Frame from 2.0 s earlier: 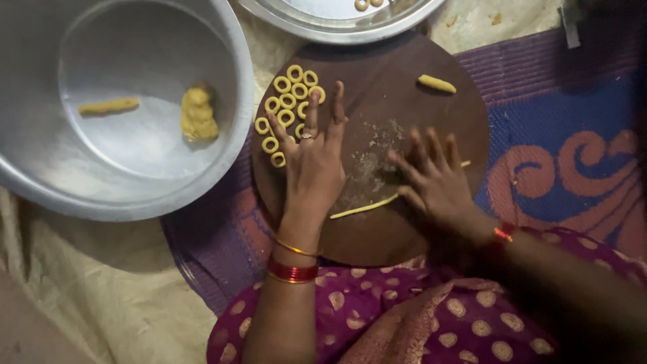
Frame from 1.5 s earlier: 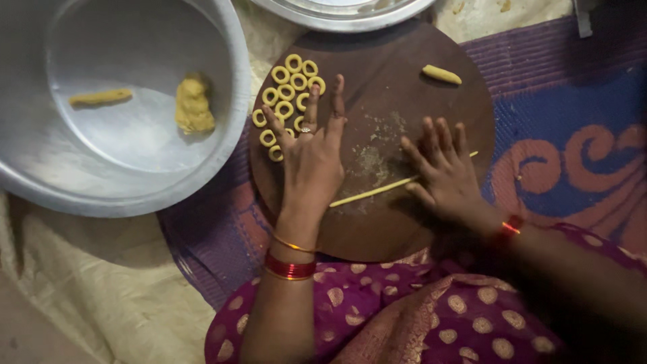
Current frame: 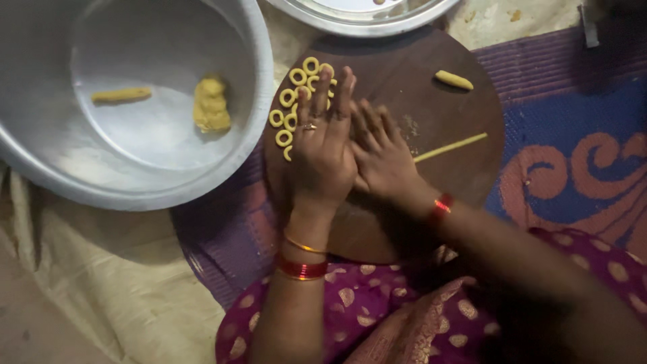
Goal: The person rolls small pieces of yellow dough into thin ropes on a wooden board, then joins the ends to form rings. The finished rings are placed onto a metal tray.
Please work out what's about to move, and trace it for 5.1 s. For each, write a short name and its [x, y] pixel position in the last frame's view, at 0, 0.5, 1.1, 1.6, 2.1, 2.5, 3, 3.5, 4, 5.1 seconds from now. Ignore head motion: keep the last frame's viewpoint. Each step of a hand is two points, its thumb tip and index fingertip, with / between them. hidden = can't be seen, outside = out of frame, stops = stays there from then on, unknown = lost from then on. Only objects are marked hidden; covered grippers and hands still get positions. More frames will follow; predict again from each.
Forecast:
round wooden board: [383, 145] [383, 145] [393, 151] [398, 152] [402, 148] stops
thin yellow dough rope: [417, 159] [418, 183] [418, 183] [418, 183] [416, 181] [413, 183] [417, 162] [417, 163] [416, 163] [417, 180]
left hand: [334, 119]/[348, 73] [359, 133]/[367, 108] [299, 131]/[292, 129] [331, 151]/[291, 137] [369, 180]/[374, 184] [385, 194]/[382, 187] [393, 174]/[398, 169] [387, 159]/[393, 165] [397, 176]/[400, 184] [406, 167]/[409, 155]
right hand: [340, 166]/[338, 120] [437, 202]/[443, 180] [513, 125]/[502, 139] [516, 126]/[504, 140] [478, 130]/[482, 124] [410, 196]/[410, 171] [431, 164]/[429, 151] [428, 165]/[428, 150] [427, 162]/[425, 152] [420, 175]/[424, 165]

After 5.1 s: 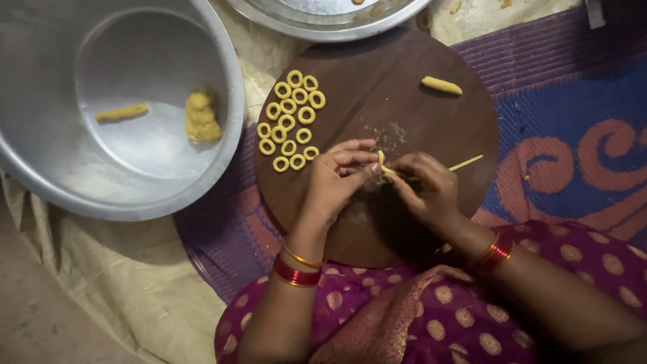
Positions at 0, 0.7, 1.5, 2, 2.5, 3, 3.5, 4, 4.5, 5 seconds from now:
thin yellow dough rope: [404, 176] [412, 173] [419, 171] [416, 169] [417, 175] [393, 171] [399, 168] [396, 159] [386, 176] [392, 177]
yellow dough ring: hidden hidden [314, 130] [327, 139] stops
left hand: [375, 168]/[379, 155] [384, 173]/[383, 163] [318, 136]/[311, 130] [330, 151]/[326, 144] [342, 150]/[343, 145] [367, 173]/[370, 162] [372, 182]/[377, 186] [373, 179]/[377, 180] [367, 165]/[373, 158] [377, 169]/[378, 155]
right hand: [390, 175]/[394, 166] [401, 169]/[398, 169] [432, 137]/[427, 140] [422, 145]/[417, 143] [393, 170]/[393, 160] [385, 194]/[392, 166] [395, 171]/[395, 157] [401, 166]/[392, 143] [389, 180]/[386, 167] [388, 179]/[386, 170]

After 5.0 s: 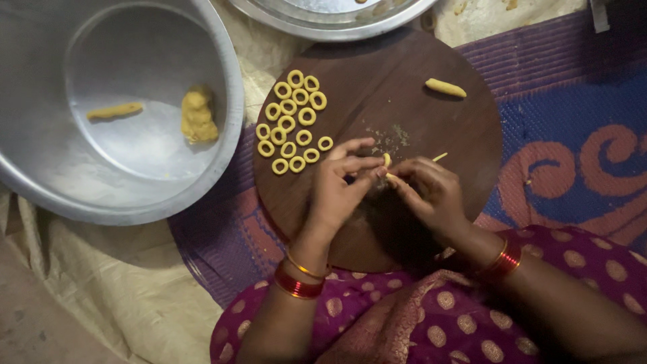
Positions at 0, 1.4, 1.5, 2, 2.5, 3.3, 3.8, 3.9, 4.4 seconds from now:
thin yellow dough rope: [396, 179] [437, 158] [437, 157] [435, 156] [434, 156] [394, 165] [400, 164] [399, 163] [393, 177]
left hand: [381, 172]/[383, 157] [323, 135]/[323, 130] [323, 134]/[324, 129] [326, 142]/[324, 136] [313, 133]/[313, 120] [367, 165]/[372, 155] [387, 194]/[390, 183] [388, 191]/[391, 179] [381, 173]/[387, 163]
right hand: [393, 181]/[391, 172] [472, 125]/[467, 124] [472, 124]/[465, 124] [466, 126]/[460, 125] [452, 130]/[451, 125] [401, 168]/[406, 159] [408, 166]/[403, 147] [407, 166]/[408, 145] [394, 180]/[399, 165]

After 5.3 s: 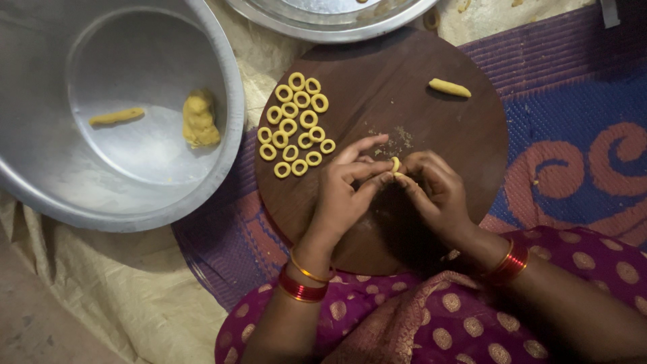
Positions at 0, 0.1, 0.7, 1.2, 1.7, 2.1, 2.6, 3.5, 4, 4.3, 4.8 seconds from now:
thin yellow dough rope: [398, 175] [399, 175] [404, 172] [435, 151] [428, 153] [428, 154] [427, 154] [428, 154] [419, 150] [394, 170] [388, 166]
yellow dough ring: hidden hidden [397, 164] [371, 150] [376, 155] [327, 130] [329, 127] [334, 127] [337, 132] stops
left hand: [391, 176]/[394, 159] [389, 176]/[395, 159] [382, 170]/[389, 161] [373, 160]/[375, 151] [378, 165]/[377, 159] [328, 140]/[327, 130] [329, 138]/[328, 131] [334, 137]/[328, 129] [373, 153]/[372, 147] [392, 173]/[391, 152] [375, 168]/[378, 149]
right hand: [400, 180]/[400, 174] [401, 180]/[400, 174] [405, 175]/[400, 174] [454, 130]/[447, 131] [443, 136]/[441, 137] [443, 135]/[441, 137] [440, 135]/[439, 137] [440, 137]/[442, 138] [418, 151]/[419, 145] [397, 175]/[397, 164] [396, 174]/[397, 162]

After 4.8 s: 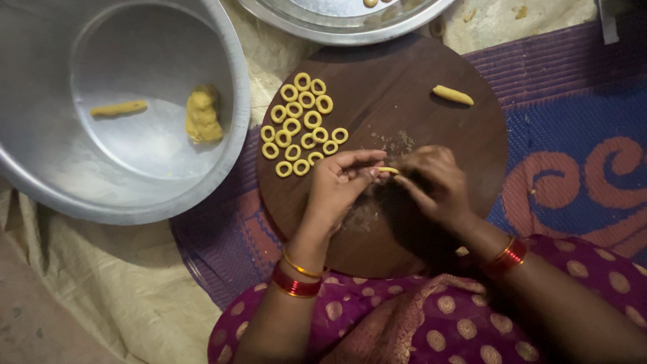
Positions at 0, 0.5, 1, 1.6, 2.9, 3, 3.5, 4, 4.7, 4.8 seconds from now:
thin yellow dough rope: [390, 170] [402, 174] [394, 171] [391, 176] [433, 152] [432, 154] stops
yellow dough ring: hidden hidden hidden hidden [378, 149] [378, 152] [366, 148] [333, 132] stops
left hand: [377, 171]/[381, 152] [393, 198]/[393, 187] [388, 186]/[387, 179] [381, 173]/[387, 165] [374, 158]/[379, 150] [372, 158]/[379, 153] [372, 158]/[367, 149] [335, 140]/[336, 132] stops
right hand: [398, 178]/[399, 166] [414, 169]/[408, 150] [406, 173]/[406, 164] [394, 185]/[397, 174] [440, 152]/[434, 155] [438, 152]/[432, 156] stops

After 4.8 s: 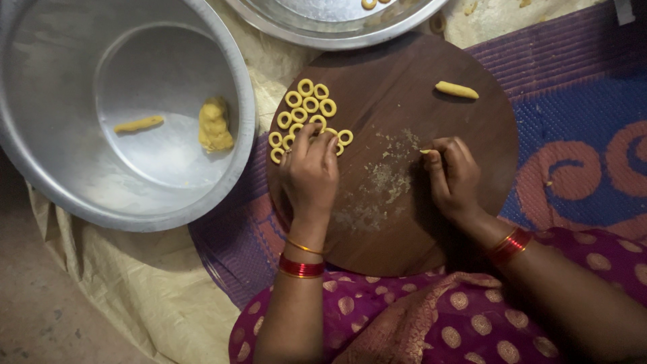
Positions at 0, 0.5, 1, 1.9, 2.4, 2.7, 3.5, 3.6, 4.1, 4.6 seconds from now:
thin yellow dough rope: [426, 152] [426, 153] [394, 161] [397, 171] [397, 170] [401, 169] [392, 167] [396, 165] [393, 161] [382, 160]
left hand: [333, 139]/[329, 134] [343, 143]/[332, 130] [393, 165]/[391, 146] [388, 178]/[394, 172] [385, 174]/[394, 180] [387, 178]/[393, 179] [388, 175]/[389, 166] [391, 174]/[392, 162] [384, 172]/[387, 164] [378, 167]/[382, 162]
right hand: [431, 150]/[430, 152] [433, 151]/[432, 152] [408, 172]/[397, 152] [412, 169]/[410, 156] [415, 167]/[409, 159] [414, 165]/[413, 155] [402, 177]/[406, 168] [402, 174]/[407, 169] [428, 163]/[403, 164] [424, 160]/[408, 158]

